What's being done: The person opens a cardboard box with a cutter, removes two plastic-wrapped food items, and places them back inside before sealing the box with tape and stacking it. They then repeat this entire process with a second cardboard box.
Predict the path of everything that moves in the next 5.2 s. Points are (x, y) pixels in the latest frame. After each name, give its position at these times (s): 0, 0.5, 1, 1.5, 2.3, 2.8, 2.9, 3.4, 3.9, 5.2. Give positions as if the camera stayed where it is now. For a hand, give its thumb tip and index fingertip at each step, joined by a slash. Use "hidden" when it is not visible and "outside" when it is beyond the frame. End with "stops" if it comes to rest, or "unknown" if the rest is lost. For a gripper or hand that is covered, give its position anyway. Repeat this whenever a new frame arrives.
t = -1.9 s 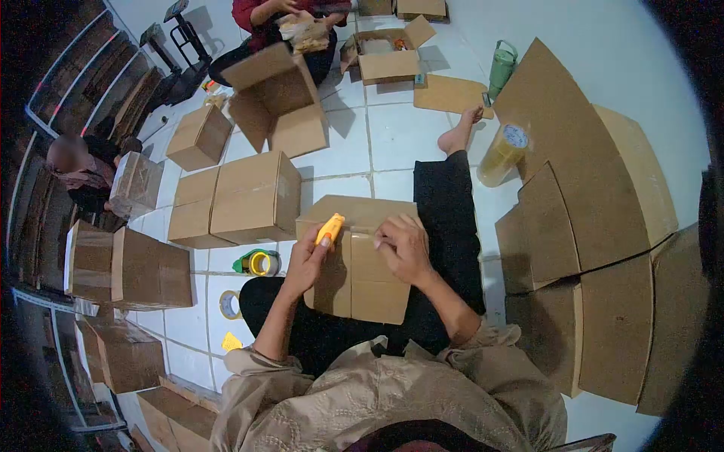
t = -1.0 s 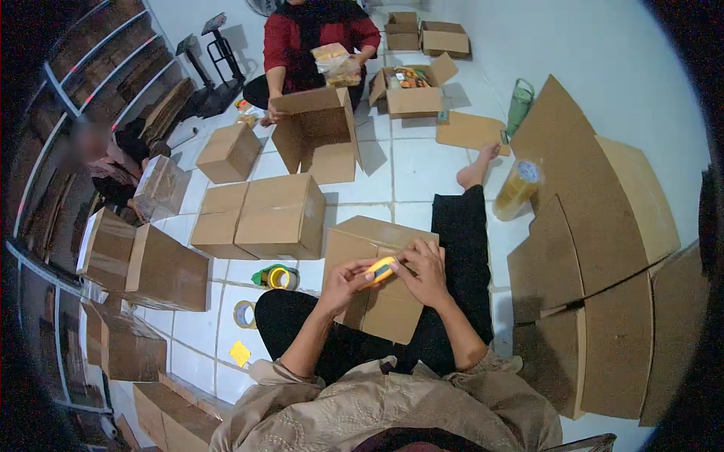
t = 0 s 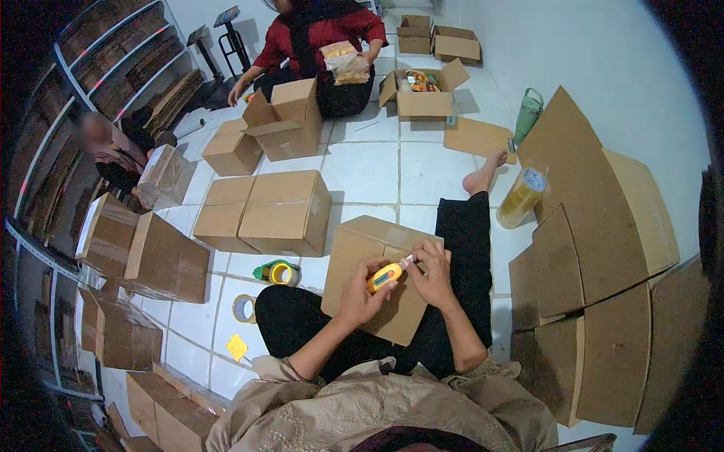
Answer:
brown cardboard box: (381, 279) (380, 278) (381, 277) (382, 277) (393, 260) (393, 259) (394, 260) (392, 260) (392, 259) (401, 285)
yellow box cutter: (386, 276) (389, 269) (362, 233) (384, 227) (397, 234) (409, 227) (407, 230) (328, 298) (349, 299) hidden
left hand: (393, 280)/(385, 269) (379, 282)/(386, 267) (363, 238)/(363, 228) (381, 235)/(385, 227) (399, 236)/(394, 233) (409, 230)/(403, 226) (405, 236)/(399, 231) (332, 298)/(333, 301) (351, 299)/(355, 303) (366, 243)/(380, 224)
right hand: (404, 263)/(411, 261) (403, 260)/(413, 261) (401, 263)/(408, 253) (403, 263)/(410, 254) (428, 231)/(438, 233) (429, 232)/(439, 232) (429, 232)/(439, 233) (428, 231)/(438, 232) (429, 231)/(439, 233) (453, 332)/(447, 318)

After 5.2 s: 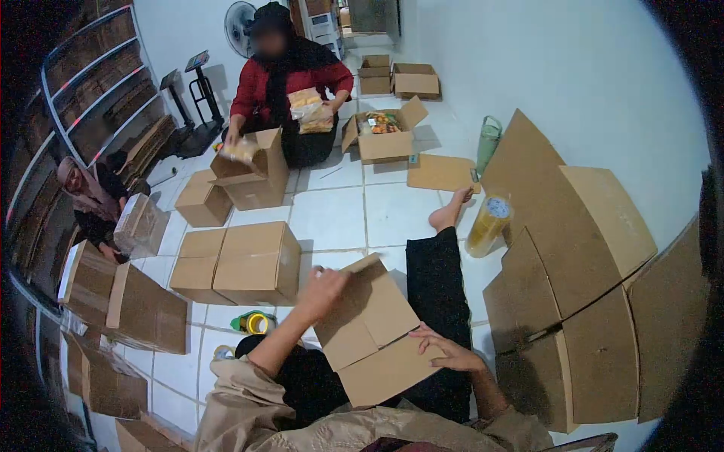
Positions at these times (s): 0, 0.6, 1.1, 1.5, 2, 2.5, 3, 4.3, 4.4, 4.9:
brown cardboard box: (373, 328) (360, 316) (353, 316) stops
plastic-wrapped pizza: hidden hidden (340, 312) (340, 312) (347, 308) (351, 309) (432, 373) hidden hidden hidden
plastic-wrapped pizza: hidden hidden hidden hidden hidden hidden (353, 305) (439, 372) (439, 372) hidden
plastic-wrapped pizza: hidden hidden hidden hidden hidden hidden hidden (354, 307) (357, 312) (437, 371)
left hand: (335, 291)/(346, 272) (356, 304)/(353, 297) (307, 340)/(302, 331) (336, 354)/(341, 330) (387, 340)/(398, 323) (392, 324)/(390, 322) (393, 329)/(403, 312) (395, 321)/(398, 318) (377, 311)/(381, 311) (395, 308)/(402, 297)
right hand: (431, 367)/(423, 354) (382, 372)/(380, 341) (375, 355)/(374, 343) (427, 300)/(432, 286) (428, 315)/(438, 299) (420, 367)/(415, 350) (483, 353)/(470, 351) (481, 353)/(472, 349) (481, 352)/(472, 348) (487, 350)/(472, 347)

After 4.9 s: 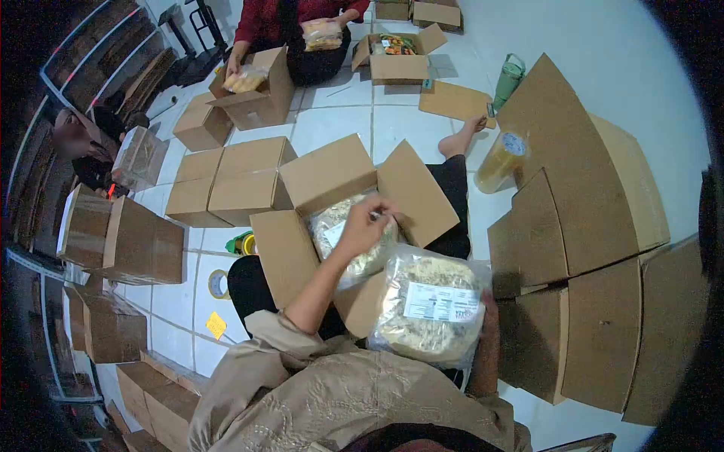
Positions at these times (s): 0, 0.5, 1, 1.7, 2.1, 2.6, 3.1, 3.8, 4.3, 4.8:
plastic-wrapped pizza: (352, 237) (353, 230) (413, 268) (436, 309) (436, 309) (436, 308) hidden hidden hidden hidden
plastic-wrapped pizza: hidden hidden (355, 228) (355, 230) (354, 228) (364, 206) (436, 311) (437, 310) hidden hidden
plastic-wrapped pizza: hidden hidden hidden hidden hidden (364, 251) (364, 251) (343, 229) (440, 311) (439, 311)
plastic-wrapped pizza: hidden hidden hidden hidden hidden hidden hidden (375, 241) (356, 231) (360, 237)
left hand: (395, 230)/(404, 219) (396, 251)/(395, 248) (394, 271)/(407, 260) (392, 251)/(396, 247) (387, 248)/(391, 241) (364, 218)/(364, 219) (396, 232)/(400, 222) (346, 211)/(346, 214) (393, 242)/(392, 234) (364, 225)/(365, 223)
right hand: (486, 292)/(471, 286) (482, 298)/(471, 291) (490, 290)/(474, 284) (491, 293)/(478, 288) (490, 293)/(475, 288) (490, 293)/(474, 286) (494, 292)/(488, 275) (494, 292)/(486, 277) (512, 283)/(493, 261) (512, 286)/(491, 263)

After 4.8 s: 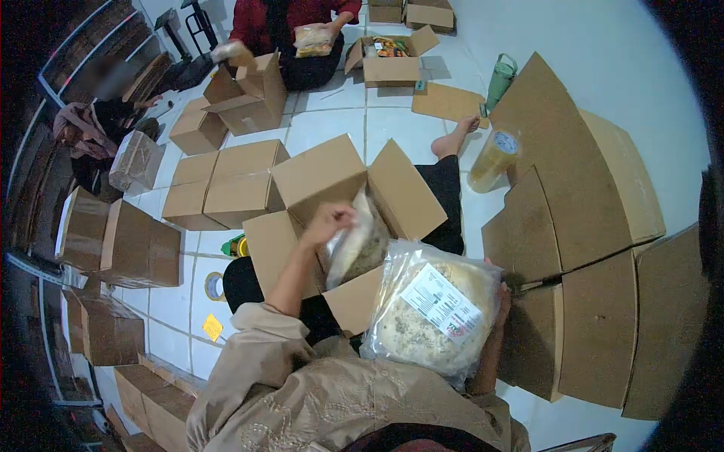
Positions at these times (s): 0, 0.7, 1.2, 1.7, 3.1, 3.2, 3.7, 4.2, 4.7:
plastic-wrapped pizza: (353, 237) (443, 309) (447, 312) (450, 316) (439, 305) (436, 306) (452, 323) hidden hidden
plastic-wrapped pizza: hidden (354, 241) (354, 241) (354, 241) (352, 240) (352, 235) (384, 270) (422, 305) (422, 308)
left hand: (356, 226)/(358, 223) (340, 220)/(338, 212) (334, 229)/(331, 225) (331, 228)/(330, 221) (374, 231)/(372, 216) (389, 213)/(388, 219) (339, 215)/(340, 215) (320, 226)/(317, 224) (399, 246)/(401, 238)
right hand: (506, 284)/(485, 262) (513, 276)/(483, 259) (508, 287)/(486, 275) (502, 302)/(484, 293) (492, 290)/(480, 283) (492, 288)/(480, 281) (491, 280)/(479, 275) (491, 278)/(477, 270) (483, 278)/(475, 266)

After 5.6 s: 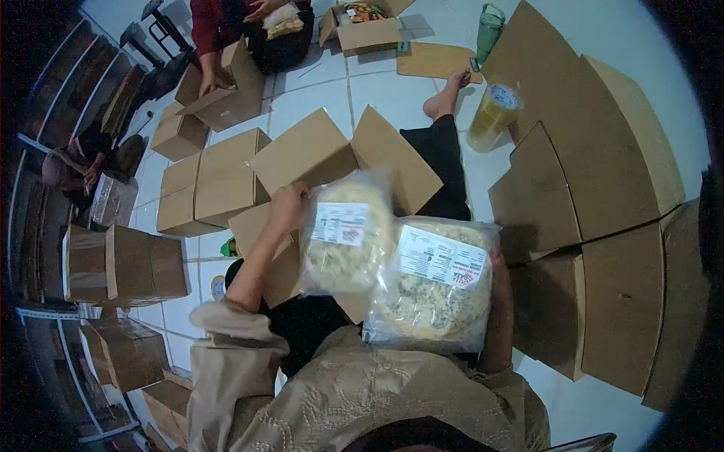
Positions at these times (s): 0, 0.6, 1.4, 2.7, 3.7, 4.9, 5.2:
plastic-wrapped pizza: (347, 235) (431, 284) hidden hidden hidden hidden hidden
plastic-wrapped pizza: hidden (346, 222) (429, 289) (430, 286) (343, 265) (345, 212) (340, 208)
plastic-wrapped pizza: hidden hidden (342, 211) (345, 215) (331, 191) hidden hidden
left hand: (310, 202)/(308, 203) (360, 211)/(355, 209) (287, 192)/(282, 186) (302, 198)/(299, 194) (303, 202)/(303, 201) (316, 201)/(313, 193) (364, 239)/(359, 238)
right hand: (491, 250)/(485, 235) (489, 252)/(484, 238) (482, 246)/(480, 226) (480, 249)/(488, 226) (469, 247)/(464, 240) (452, 202)/(448, 186) (454, 213)/(453, 206)

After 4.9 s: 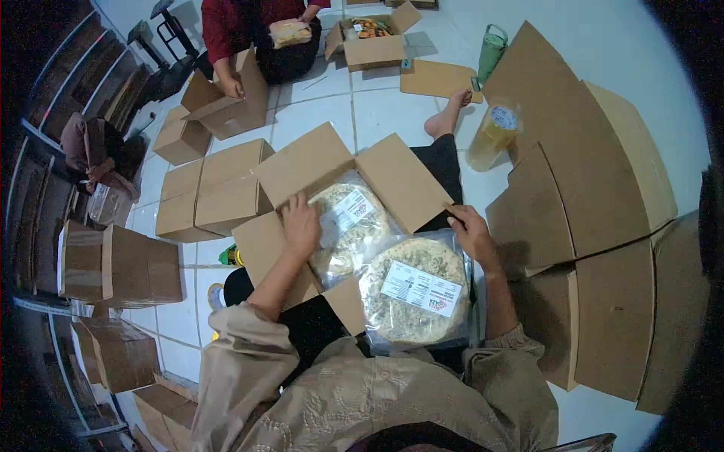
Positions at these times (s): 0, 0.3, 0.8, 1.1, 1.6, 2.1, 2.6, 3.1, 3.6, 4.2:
brown cardboard box: (339, 224) (339, 224) (339, 224) (339, 224) (339, 224) (337, 229) (330, 225) (322, 227) (320, 220) (330, 224)
plastic-wrapped pizza: (416, 290) (418, 292) (419, 293) (412, 294) (341, 225) (341, 224) hidden hidden hidden hidden
left hand: (320, 214)/(317, 206) (366, 252)/(361, 252) (387, 254)/(386, 252) (367, 259)/(367, 255) (292, 204)/(289, 205) (272, 217)/(258, 202) (320, 245)/(319, 233) (271, 158)/(267, 160) (282, 233)/(288, 224) (254, 259)/(247, 253)
right hand: (452, 219)/(448, 203) (454, 230)/(452, 223) (467, 287)/(469, 280) (450, 331)/(456, 305) (396, 230)/(397, 220) (422, 223)/(430, 214) (351, 265)/(351, 242) (354, 292)/(346, 258) (339, 241)/(326, 212) (353, 201)/(345, 178)

